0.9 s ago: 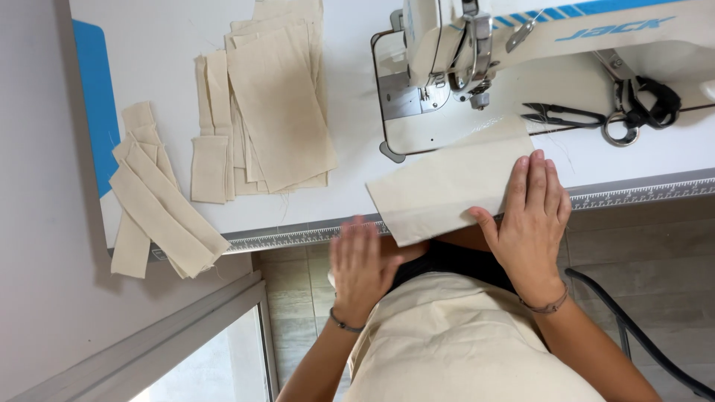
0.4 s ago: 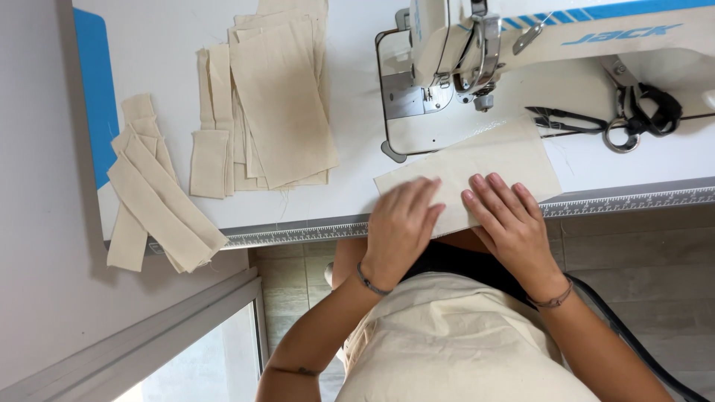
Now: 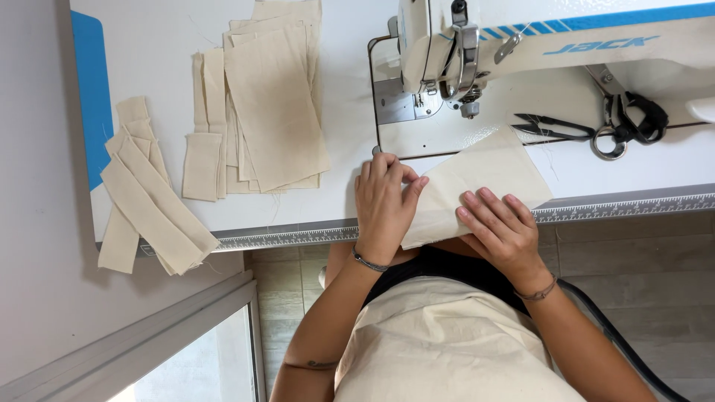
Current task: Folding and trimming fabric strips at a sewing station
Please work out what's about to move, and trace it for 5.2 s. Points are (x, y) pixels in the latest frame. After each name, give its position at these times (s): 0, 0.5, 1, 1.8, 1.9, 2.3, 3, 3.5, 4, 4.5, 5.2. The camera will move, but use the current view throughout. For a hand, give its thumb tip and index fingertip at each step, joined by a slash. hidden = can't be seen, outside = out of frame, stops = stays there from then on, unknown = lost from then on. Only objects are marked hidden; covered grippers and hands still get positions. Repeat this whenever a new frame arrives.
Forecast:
cream rectangular fabric piece: (465, 190) (460, 197) (422, 203) (430, 224) (431, 235) (409, 221) (440, 197) (445, 204) (431, 188) (429, 179) (424, 176)
left hand: (426, 178)/(408, 182) (317, 170)/(310, 176) (410, 254)/(399, 205) (372, 245)/(405, 231) (380, 251)/(405, 245) (379, 201)/(375, 201) (394, 210)/(349, 169) (404, 211)/(350, 163) (390, 237)/(377, 202) (364, 207)/(360, 213) (361, 200)/(346, 211)
right hand: (457, 230)/(456, 209) (462, 237)/(454, 221) (450, 217)/(470, 157) (503, 277)/(518, 235) (469, 262)/(463, 197) (458, 216)/(454, 207) (510, 197)/(528, 222) (515, 194)/(533, 219) (477, 229)/(475, 204) (496, 200)/(505, 197) (491, 183)/(508, 185)

